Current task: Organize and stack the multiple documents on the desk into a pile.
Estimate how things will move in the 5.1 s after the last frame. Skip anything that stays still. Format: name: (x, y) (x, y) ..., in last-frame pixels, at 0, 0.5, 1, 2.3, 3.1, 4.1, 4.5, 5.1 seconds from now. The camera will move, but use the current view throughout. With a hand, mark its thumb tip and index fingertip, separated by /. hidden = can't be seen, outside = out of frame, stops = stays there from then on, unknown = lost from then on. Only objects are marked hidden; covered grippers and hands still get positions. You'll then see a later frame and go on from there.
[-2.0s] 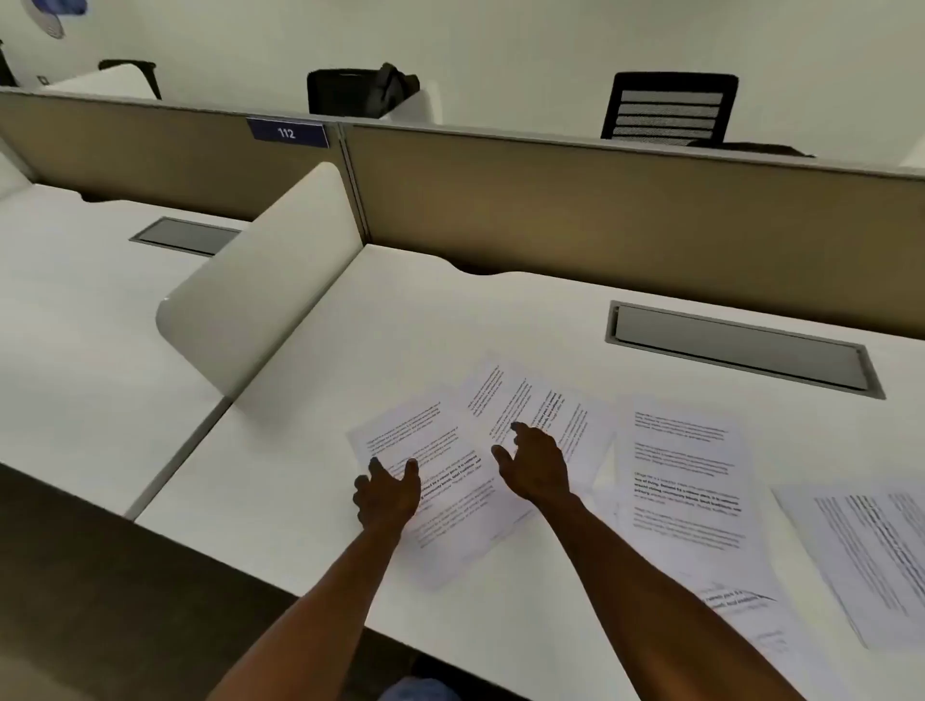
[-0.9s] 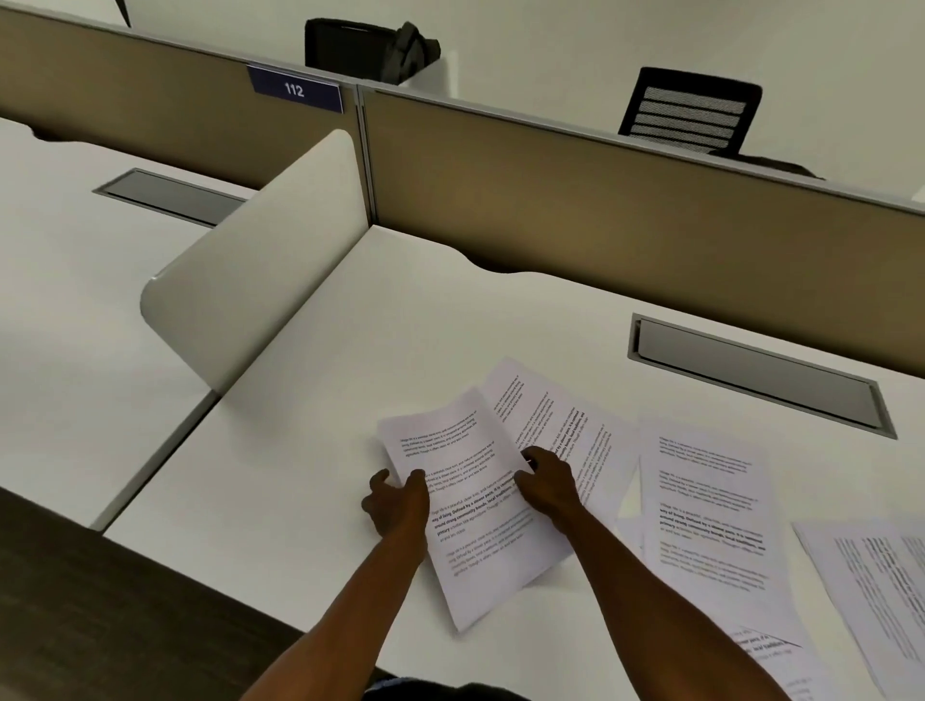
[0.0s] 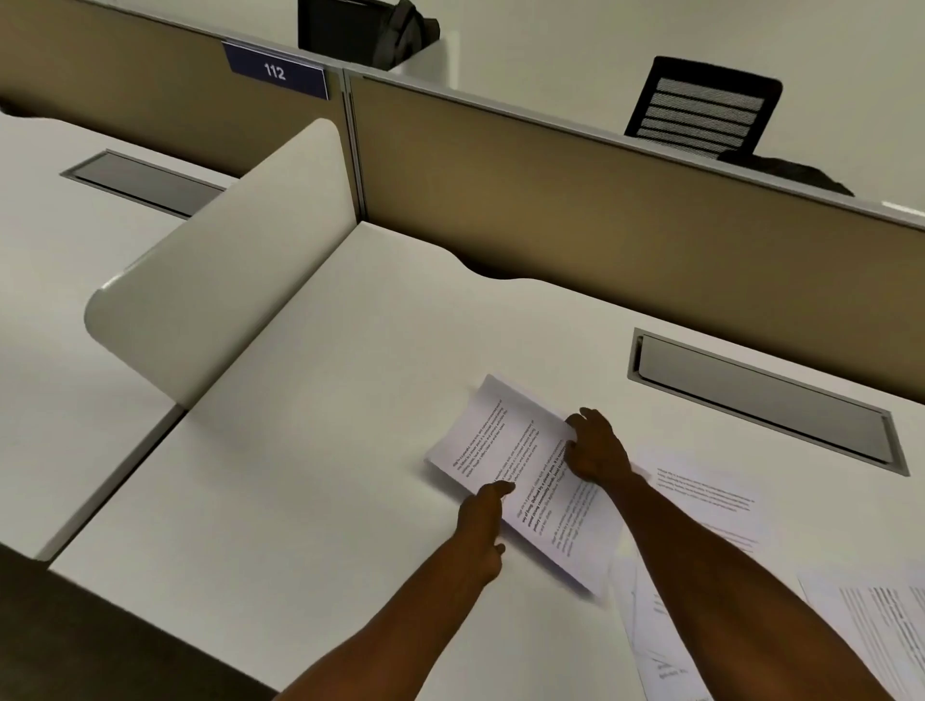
stack of printed papers: (532, 481) (520, 478) (510, 488) (505, 485) (583, 502) (718, 567) (731, 562) (766, 560)
left hand: (517, 487)/(496, 491) (502, 471)/(471, 473) (468, 469)/(467, 478) (450, 475)/(456, 451) (530, 466)/(531, 448) (695, 534)/(673, 517) (701, 520)/(691, 506) (723, 519)/(724, 491)
right hand: (568, 447)/(570, 423) (548, 440)/(564, 423) (536, 437)/(560, 435) (560, 485)/(558, 463) (650, 500)/(665, 480) (778, 566)/(792, 549) (786, 568)/(800, 551) (814, 572)/(837, 559)

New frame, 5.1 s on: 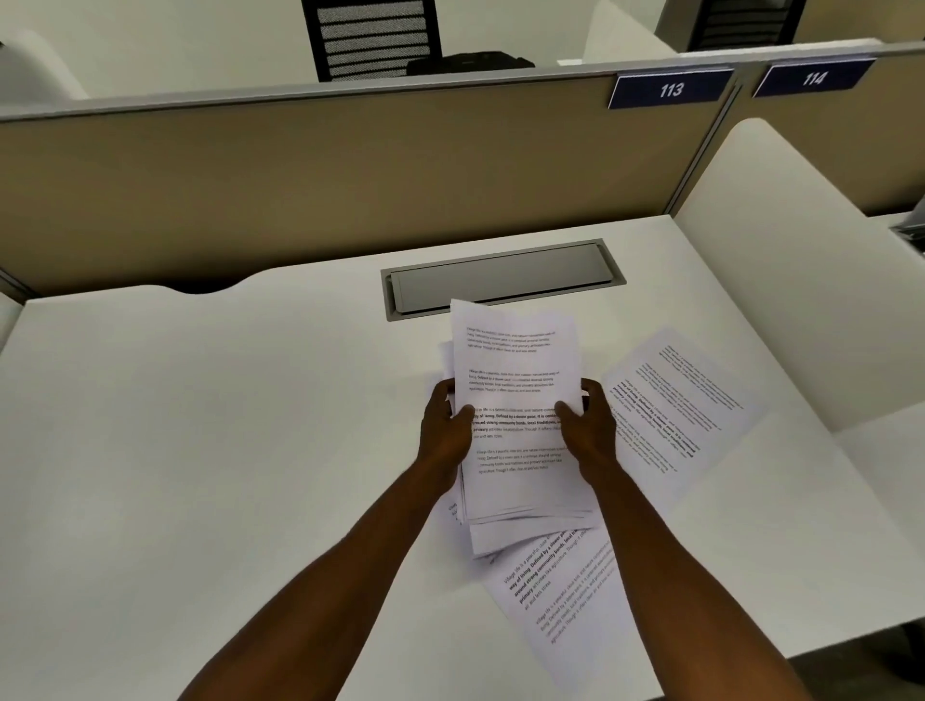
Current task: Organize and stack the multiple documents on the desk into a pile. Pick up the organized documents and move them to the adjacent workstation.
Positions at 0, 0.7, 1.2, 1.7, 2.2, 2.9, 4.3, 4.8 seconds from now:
stack of printed papers: (520, 419) (596, 506) (608, 462) (553, 433) (548, 427) (540, 444) (539, 523) (520, 539)
printed paper sheet: (486, 451) (486, 451) (489, 452) (465, 438) (462, 422) hidden hidden hidden
left hand: (472, 408)/(466, 383) (535, 484)/(532, 451) (465, 417)/(434, 399) (466, 426)/(435, 407) (478, 409)/(456, 391) (500, 421)/(495, 386) (442, 505)/(415, 491) (515, 547)/(456, 498)
right hand: (558, 406)/(572, 385) (640, 501)/(638, 461) (648, 474)/(654, 436) (595, 427)/(602, 391) (588, 425)/(593, 391) (583, 426)/(581, 387) (602, 481)/(587, 454) (569, 502)/(572, 484)

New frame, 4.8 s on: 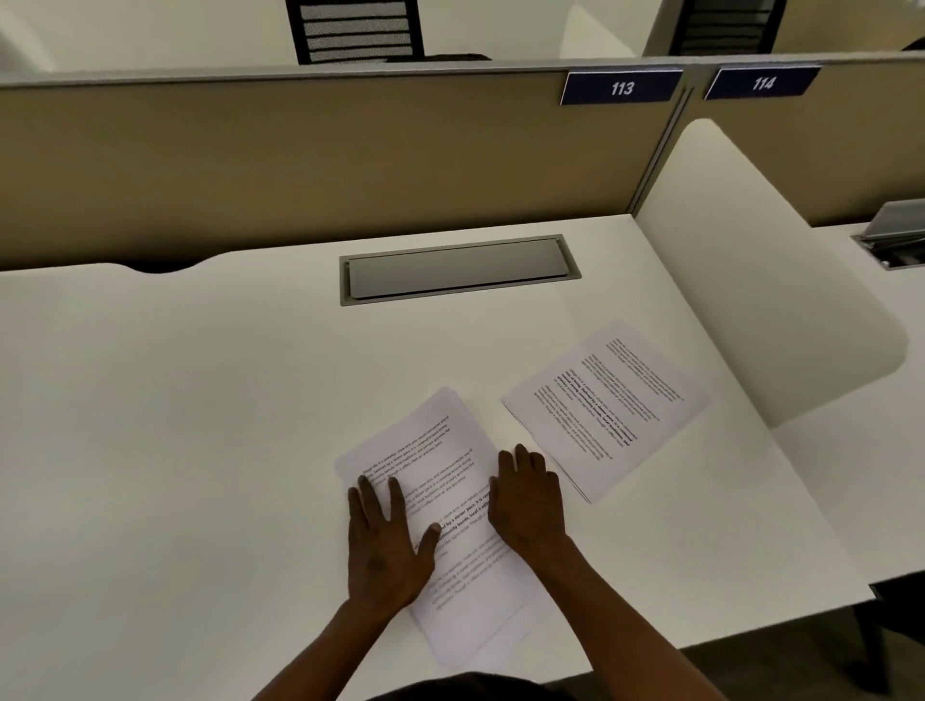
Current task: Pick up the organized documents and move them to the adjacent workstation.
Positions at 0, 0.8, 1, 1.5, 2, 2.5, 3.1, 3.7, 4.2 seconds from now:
stack of printed papers: (451, 520) (448, 523) (452, 521) (454, 472) (457, 471) (454, 485) (462, 485) stops
printed paper sheet: (606, 408) (606, 408) (606, 408) (606, 408) (606, 408) (606, 408) (635, 391) (638, 388) (657, 386)
left hand: (436, 523)/(386, 476) (434, 535)/(394, 489) (433, 535)/(394, 488) (412, 482)/(350, 455) (436, 485)/(389, 429) (464, 481)/(450, 436) (573, 410)/(553, 367) (582, 397)/(552, 354) (622, 385)/(600, 375)
right hand: (498, 483)/(505, 467) (471, 472)/(493, 450) (484, 470)/(503, 436) (500, 455)/(493, 425) (496, 462)/(495, 429) (532, 455)/(564, 426) (573, 456)/(610, 429) (574, 455)/(611, 428) (572, 473)/(600, 453)

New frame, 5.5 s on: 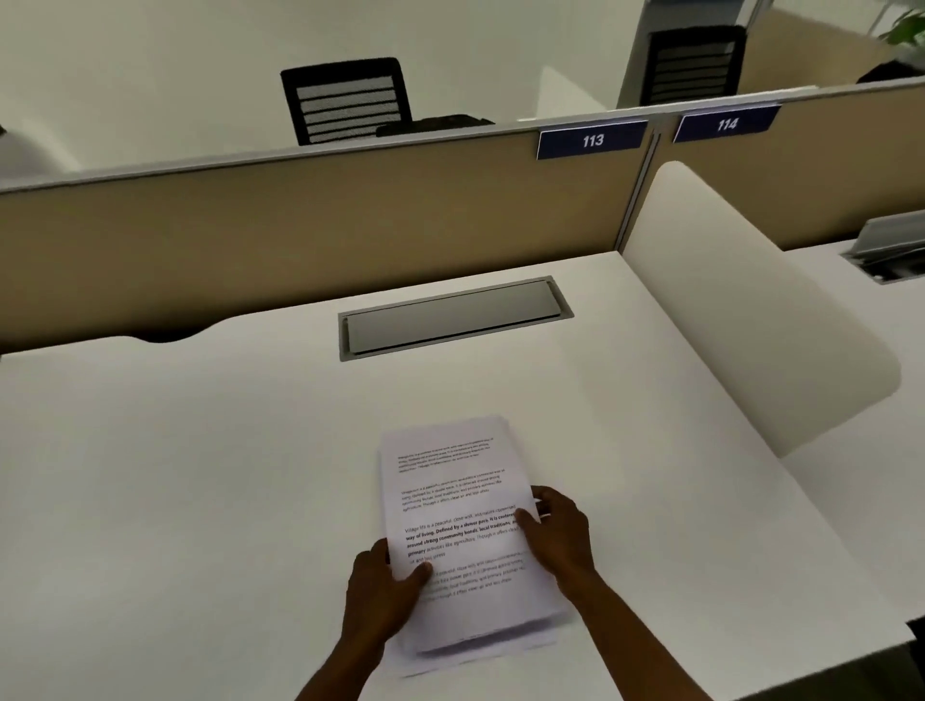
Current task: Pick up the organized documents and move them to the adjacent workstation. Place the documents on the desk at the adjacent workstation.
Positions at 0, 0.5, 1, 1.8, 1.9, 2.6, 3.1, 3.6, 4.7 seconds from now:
stack of printed papers: (470, 556) (464, 542) (464, 541) (466, 534) (465, 532) (467, 525) (456, 500) (442, 412) (451, 426)
left hand: (434, 560)/(411, 546) (433, 539)/(382, 533) (432, 528)/(385, 529) (433, 505)/(404, 497) (427, 508)/(405, 495) (417, 480)/(413, 480) (404, 462)/(395, 442) (388, 427)/(366, 389) (395, 451)/(384, 425)
right hand: (518, 509)/(524, 492) (504, 515)/(528, 498) (500, 521)/(525, 496) (502, 523)/(527, 495) (501, 523)/(526, 495) (496, 505)/(527, 484) (495, 466)/(492, 450) (495, 409)/(491, 395) (480, 455)/(483, 433)

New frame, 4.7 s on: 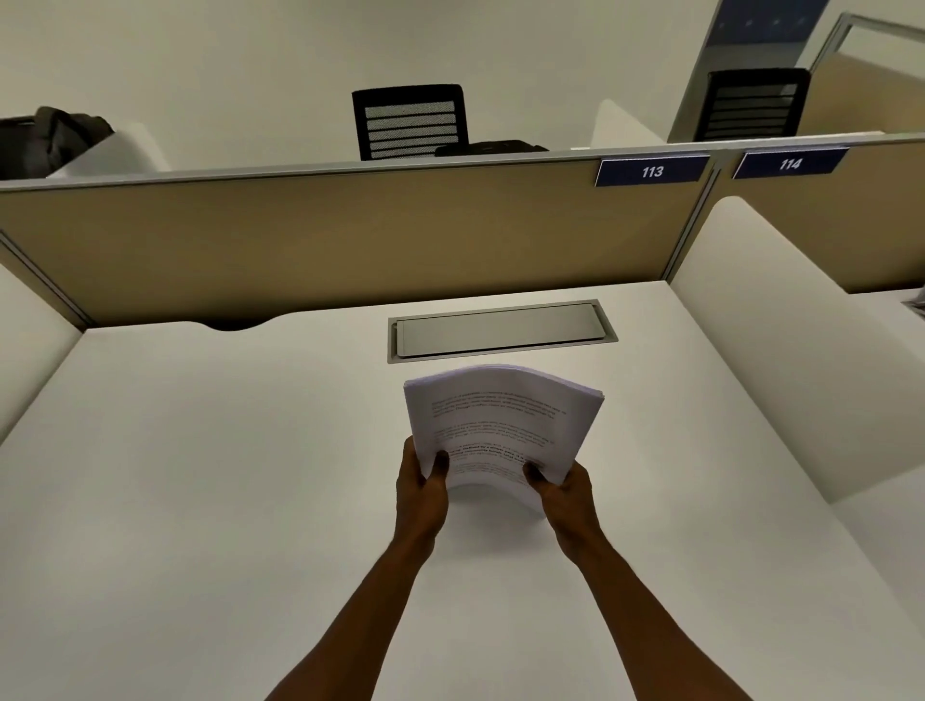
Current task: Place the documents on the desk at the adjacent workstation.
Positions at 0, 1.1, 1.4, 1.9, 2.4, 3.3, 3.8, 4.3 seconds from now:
stack of printed papers: (496, 434) (482, 436) (455, 434) (459, 475) (460, 470) (498, 453) (442, 445) (425, 459)
left hand: (443, 451)/(435, 425) (420, 391)/(418, 381) (377, 413)/(379, 413) (389, 474)/(386, 466) (383, 478)/(382, 469) (445, 414)/(433, 339) (367, 434)/(383, 423) (359, 445)/(357, 440)
right hand: (524, 464)/(529, 444) (536, 427)/(522, 420) (578, 458)/(557, 415) (519, 469)/(525, 454) (525, 477)/(530, 455) (520, 411)/(510, 410) (513, 444)/(509, 382) (493, 425)/(482, 409)

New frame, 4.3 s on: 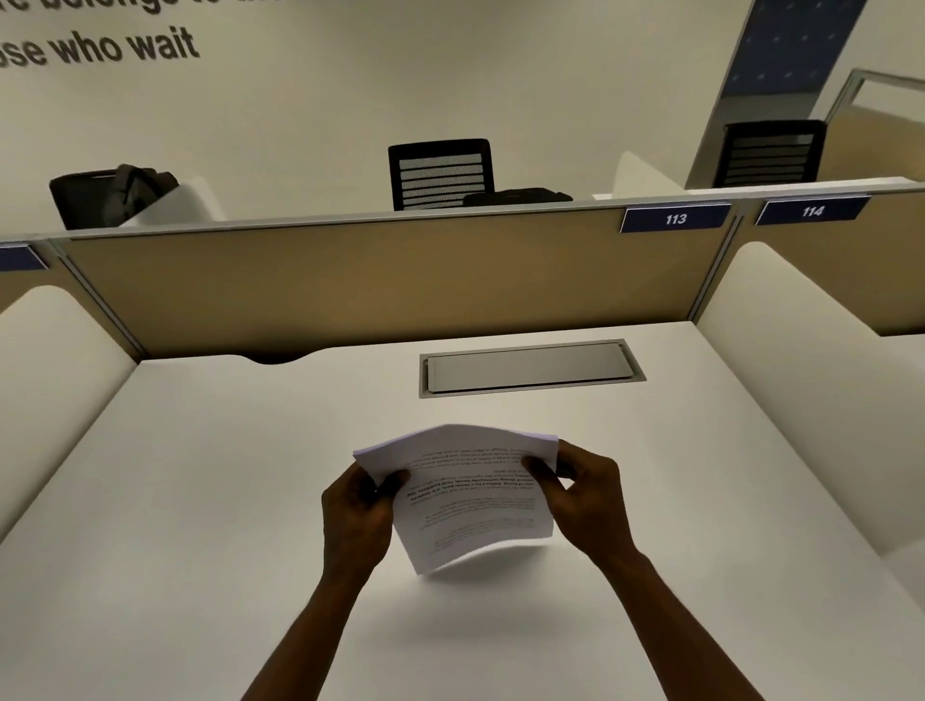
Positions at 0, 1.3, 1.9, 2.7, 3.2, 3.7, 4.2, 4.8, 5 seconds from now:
stack of printed papers: (465, 491) (464, 500) (498, 493) (490, 509) (489, 504) (492, 507) (504, 514) (473, 501) (477, 479)
left hand: (401, 476)/(401, 471) (405, 479)/(406, 465) (402, 445)/(361, 375) (423, 483)/(440, 471) (408, 471)/(422, 470) (418, 472)/(427, 471) (430, 498)/(435, 483) (428, 449)/(442, 450) (404, 449)/(409, 438)
right hand: (531, 460)/(521, 444) (522, 500)/(522, 469) (531, 457)/(522, 460) (507, 475)/(501, 467) (543, 477)/(537, 472) (544, 478)/(546, 472) (548, 480)/(545, 477) (560, 420)/(580, 366) (611, 426)/(605, 412)

